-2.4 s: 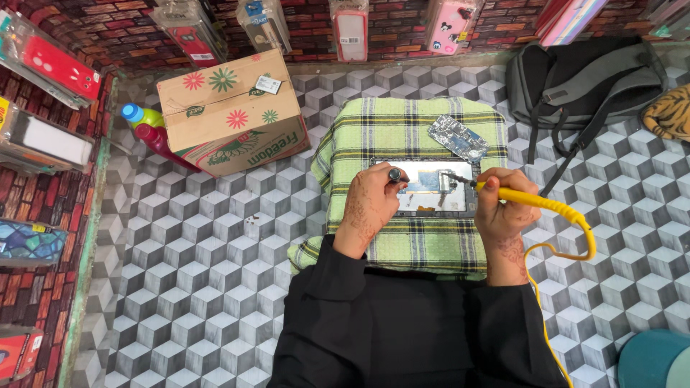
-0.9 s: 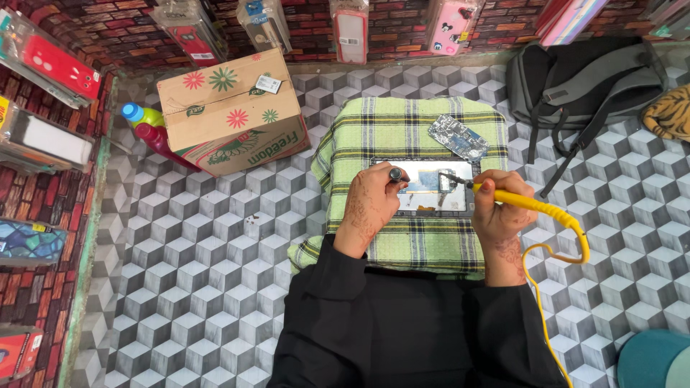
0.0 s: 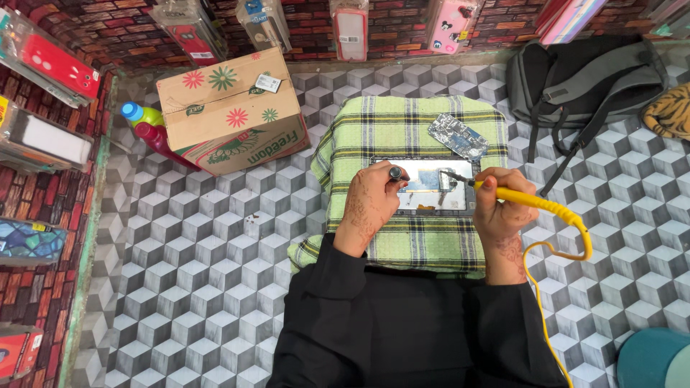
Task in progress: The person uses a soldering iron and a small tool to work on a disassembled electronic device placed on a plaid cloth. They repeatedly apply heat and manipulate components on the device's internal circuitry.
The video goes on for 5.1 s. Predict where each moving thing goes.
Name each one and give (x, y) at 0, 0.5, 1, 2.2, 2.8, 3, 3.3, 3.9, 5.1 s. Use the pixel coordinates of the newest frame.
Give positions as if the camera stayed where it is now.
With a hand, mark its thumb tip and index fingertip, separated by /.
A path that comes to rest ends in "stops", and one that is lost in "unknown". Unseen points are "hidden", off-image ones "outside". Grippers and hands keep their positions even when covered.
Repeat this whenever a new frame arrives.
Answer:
yellow soldering iron: (512, 195) (514, 197) (515, 196) (517, 195) (591, 180) (596, 173) (582, 172) (526, 184) (526, 186)
right hand: (487, 173)/(497, 179) (490, 175)/(500, 179) (491, 174)/(502, 178) (495, 172)/(504, 177) (613, 168)/(590, 173) (600, 158)/(595, 161) (570, 161)/(580, 163) (501, 174)/(513, 169) (499, 174)/(511, 170)

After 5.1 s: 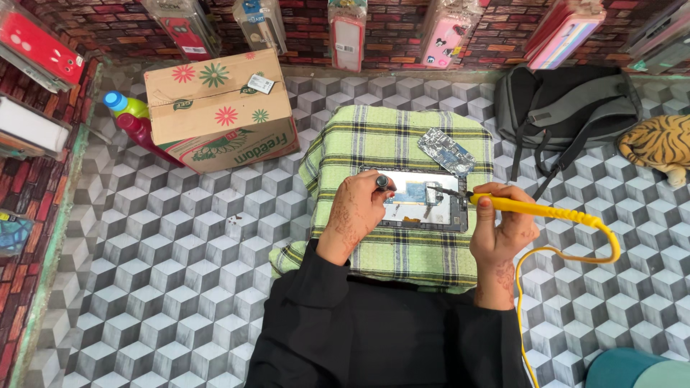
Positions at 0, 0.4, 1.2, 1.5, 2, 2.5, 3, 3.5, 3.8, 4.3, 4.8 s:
right hand: (484, 191)/(496, 187) (481, 192)/(494, 190) (479, 192)/(492, 190) (479, 192)/(493, 191) (477, 193)/(489, 191) (475, 199)/(486, 196) (495, 209)/(493, 201) stops

